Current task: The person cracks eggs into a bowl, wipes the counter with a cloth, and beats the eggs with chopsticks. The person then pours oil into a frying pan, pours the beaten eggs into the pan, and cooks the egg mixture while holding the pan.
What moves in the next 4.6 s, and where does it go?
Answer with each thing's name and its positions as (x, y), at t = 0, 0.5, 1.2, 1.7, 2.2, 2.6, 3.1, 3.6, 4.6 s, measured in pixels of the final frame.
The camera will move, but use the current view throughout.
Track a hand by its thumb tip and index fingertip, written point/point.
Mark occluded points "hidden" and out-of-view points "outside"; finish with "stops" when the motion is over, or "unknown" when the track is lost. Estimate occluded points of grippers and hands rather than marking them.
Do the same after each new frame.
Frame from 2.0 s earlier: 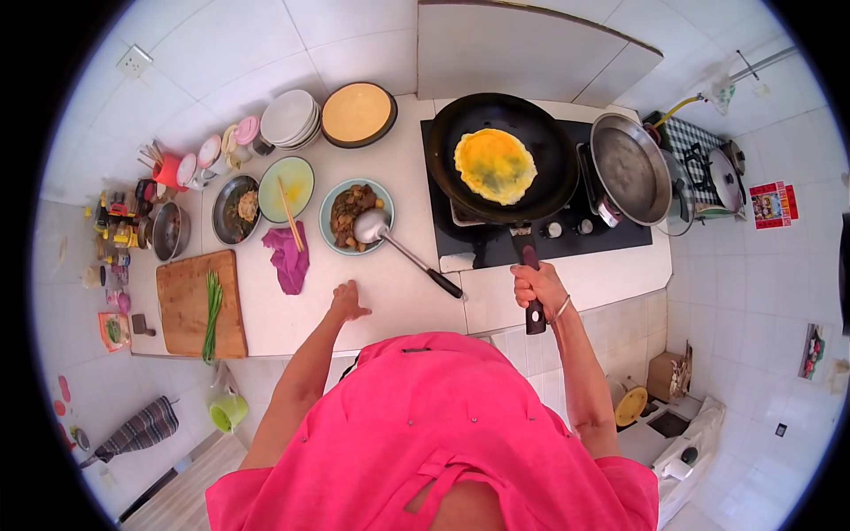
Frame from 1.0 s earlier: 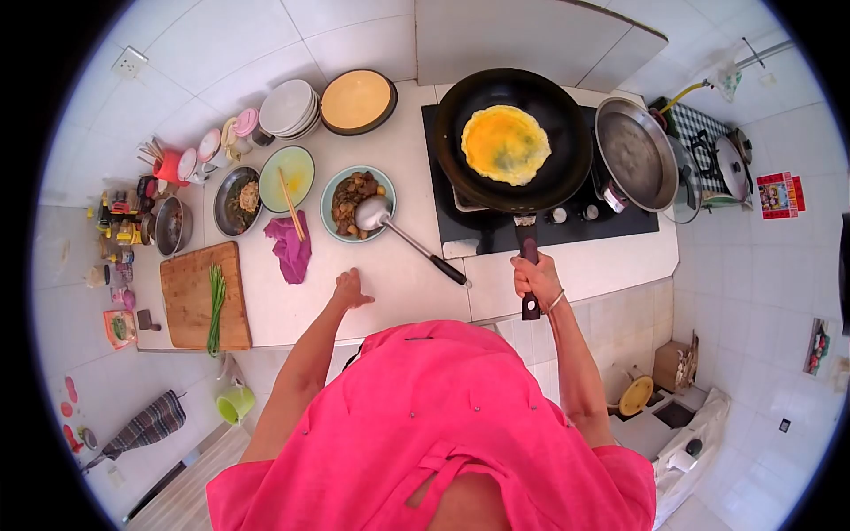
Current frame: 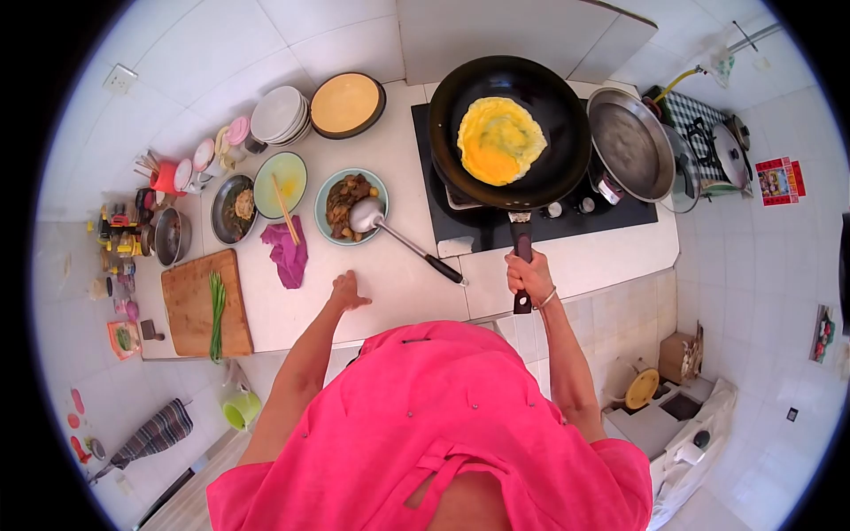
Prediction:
black frying pan with omelette: (510, 135) (502, 131) (492, 129) (483, 136) (478, 143) (478, 149) (477, 152) (480, 154) (502, 154)
right hand: (508, 257)/(512, 261) (502, 252)/(506, 253) (499, 253)/(505, 255) (499, 259)/(504, 264) (501, 264)/(507, 269) (506, 268)/(512, 273) (512, 271)/(521, 279) (518, 274)/(526, 280) (531, 276)/(537, 281)

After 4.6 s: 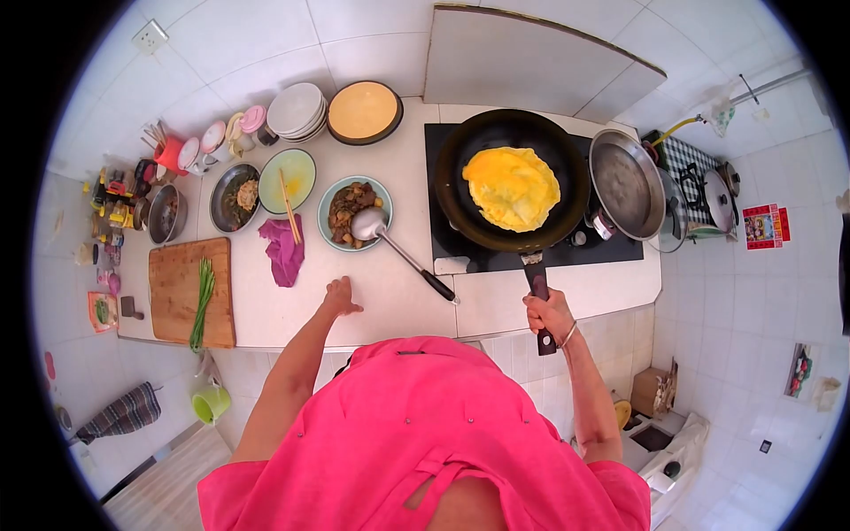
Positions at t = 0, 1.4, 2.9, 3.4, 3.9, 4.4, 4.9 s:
black frying pan with omelette: (513, 182) (521, 168) (509, 155) (492, 154) (501, 155) (497, 160) (499, 169)
left hand: (361, 312)/(344, 283) (360, 312)/(344, 283) (359, 313)/(342, 283) (360, 313)/(345, 286) (258, 270)/(259, 271) (326, 308)/(324, 307) (358, 314)/(353, 310)
right hand: (527, 299)/(532, 304) (513, 278)/(516, 282) (505, 266)/(507, 267) (501, 264)/(502, 266) (507, 268)/(508, 269) (507, 279)/(509, 282) (514, 283)/(518, 287)

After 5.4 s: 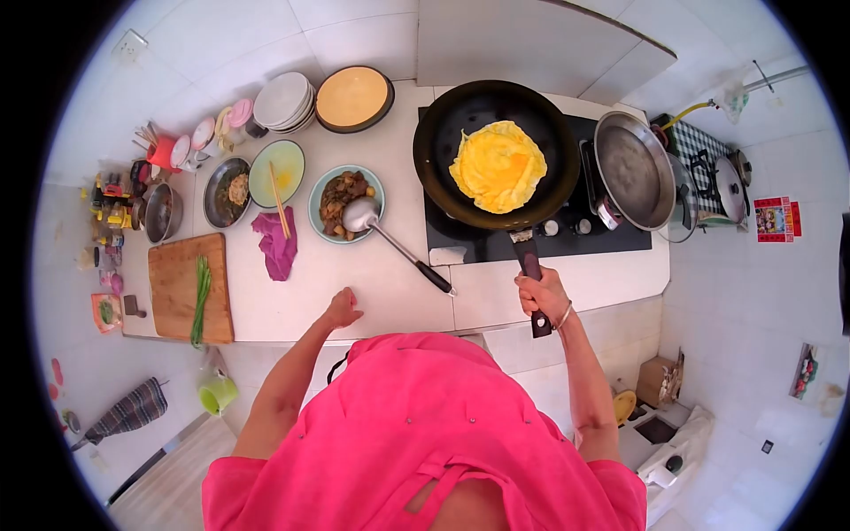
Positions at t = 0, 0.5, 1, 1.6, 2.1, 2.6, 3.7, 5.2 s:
right hand: (518, 279)/(524, 284) (519, 278)/(525, 282) (523, 274)/(529, 279) (531, 276)/(539, 282) (532, 278)/(544, 285) (535, 279)/(547, 286) (536, 292)/(547, 299) (528, 292)/(535, 300)

